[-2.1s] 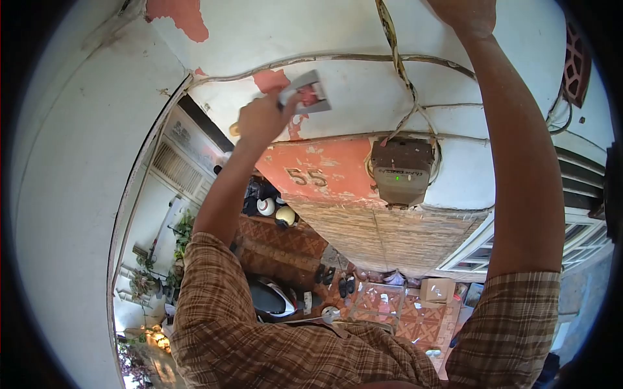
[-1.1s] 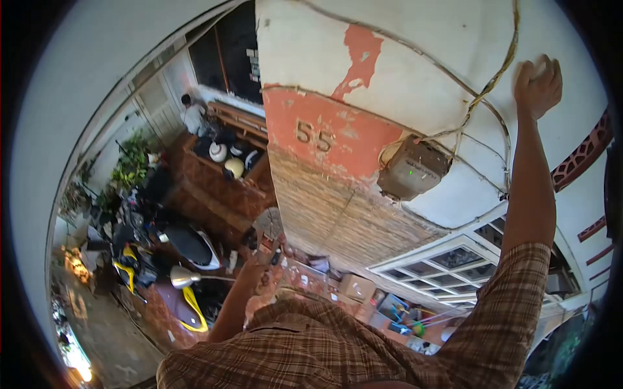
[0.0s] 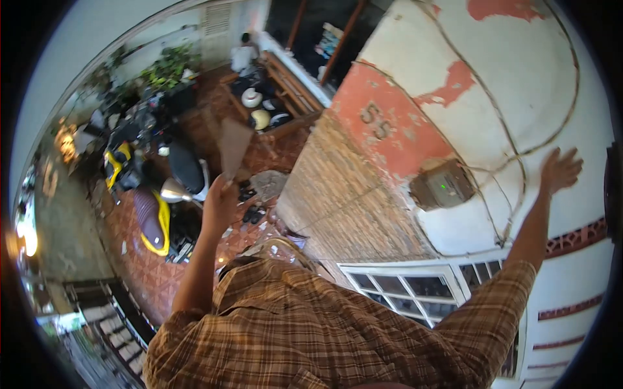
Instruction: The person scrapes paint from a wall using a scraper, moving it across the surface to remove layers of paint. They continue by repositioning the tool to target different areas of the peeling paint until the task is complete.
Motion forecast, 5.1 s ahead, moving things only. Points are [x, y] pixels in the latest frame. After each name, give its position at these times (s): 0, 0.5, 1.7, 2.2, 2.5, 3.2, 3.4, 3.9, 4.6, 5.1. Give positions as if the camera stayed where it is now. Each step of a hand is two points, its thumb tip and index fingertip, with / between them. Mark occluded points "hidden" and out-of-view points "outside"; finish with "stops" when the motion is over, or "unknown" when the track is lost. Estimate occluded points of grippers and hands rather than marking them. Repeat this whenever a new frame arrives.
metal paint scraper with wooden handle: [232, 156] [139, 170] outside outside [224, 16] [409, 136] [443, 120] [454, 103] [454, 93] [454, 93]
left hand: [236, 187]/[236, 177] [154, 193]/[154, 191] [127, 4]/outside [144, 4]/outside [176, 74]/[161, 55] [148, 193]/[146, 179] unknown
right hand: [560, 147]/[576, 147] [559, 149]/[571, 154] [302, 151]/[320, 108] outside [192, 30]/[192, 6] [404, 135]/[410, 125] [439, 116]/[445, 110] [452, 98]/[458, 90] [455, 94]/[459, 75] [454, 92]/[458, 75]

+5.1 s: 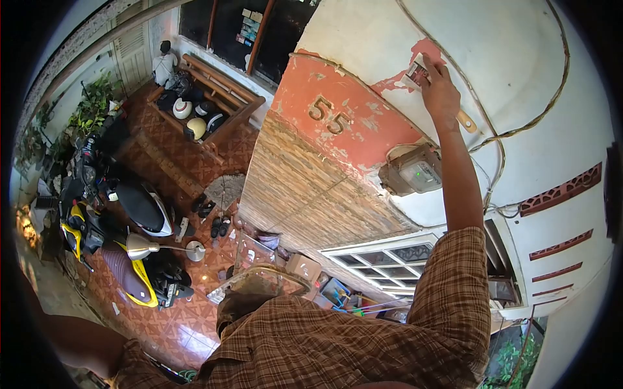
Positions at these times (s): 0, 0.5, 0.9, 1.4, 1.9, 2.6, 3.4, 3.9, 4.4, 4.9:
metal paint scraper with wooden handle: [422, 78] [419, 77] [420, 75] [417, 73] [405, 64] [398, 66] [396, 70] [399, 74] [315, 236] [316, 248]
right hand: [423, 76]/[426, 56] [420, 74]/[424, 56] [418, 71]/[423, 55] [417, 66]/[421, 51] [403, 55]/[409, 40] [398, 61]/[402, 45] [396, 65]/[401, 50] [393, 71]/[399, 59] [324, 222]/[325, 222] [328, 238]/[326, 233]

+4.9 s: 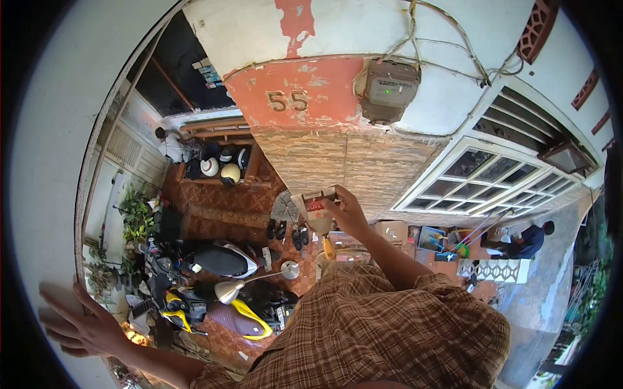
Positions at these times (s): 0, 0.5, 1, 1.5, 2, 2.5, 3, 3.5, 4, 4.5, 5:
metal paint scraper with wooden handle: [319, 216] [325, 236] [313, 241] [283, 247] [291, 200] [313, 93] [329, 83] [328, 81] [326, 80] [288, 59] [306, 49]
left hand: [74, 284]/[45, 288] [137, 287]/[107, 281] [315, 260]/[321, 262] [275, 263]/[272, 264] [283, 211]/[279, 211] [305, 103]/[298, 104] [321, 90]/[316, 87] [320, 89]/[316, 86] [317, 89]/[314, 83] [300, 77]/[290, 62] [312, 52]/[319, 55]
right hand: [323, 202]/[323, 198] [332, 222]/[332, 222] [335, 223]/[333, 213] unknown

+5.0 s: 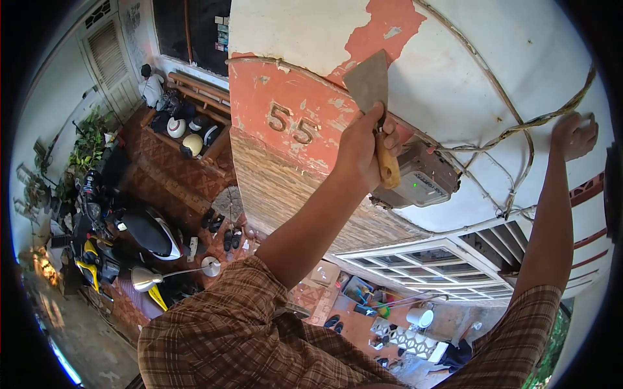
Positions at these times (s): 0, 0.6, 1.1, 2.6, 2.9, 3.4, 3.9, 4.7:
metal paint scraper with wooden handle: [371, 92] [373, 84] [384, 83] [385, 64] [367, 53] [359, 38] [380, 35] [294, 26]
left hand: [376, 103]/[384, 112] [371, 84]/[392, 102] [380, 81]/[403, 104] [384, 64]/[407, 92] [370, 54]/[393, 81] [358, 40]/[384, 65] [373, 30]/[399, 57] [295, 37]/[266, 34]

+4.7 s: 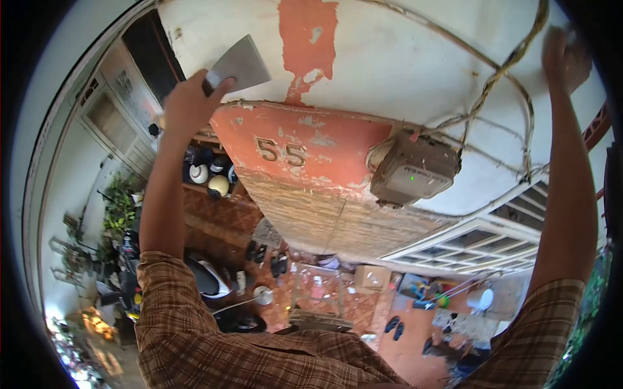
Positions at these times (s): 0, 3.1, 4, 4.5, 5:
metal paint scraper with wooden handle: [232, 70] [267, 72] [268, 72] [269, 73] [280, 76]
left hand: [234, 80]/[213, 86] [268, 81]/[233, 81] unknown

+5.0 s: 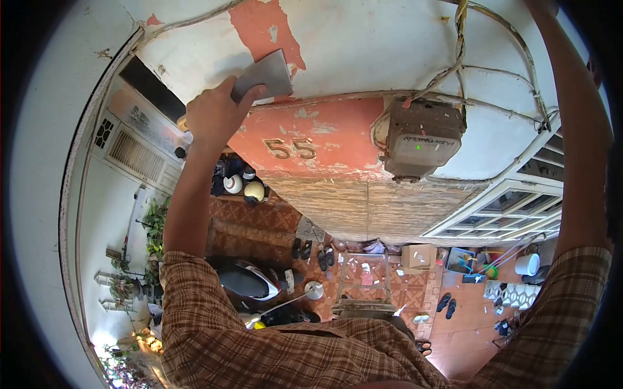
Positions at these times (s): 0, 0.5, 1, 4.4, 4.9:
metal paint scraper with wooden handle: [258, 81] [245, 81] [262, 78] [245, 76] [252, 80]
left hand: [261, 91]/[231, 90] [253, 90]/[225, 93] [263, 86]/[235, 86] [250, 83]/[218, 93] [254, 87]/[225, 87]

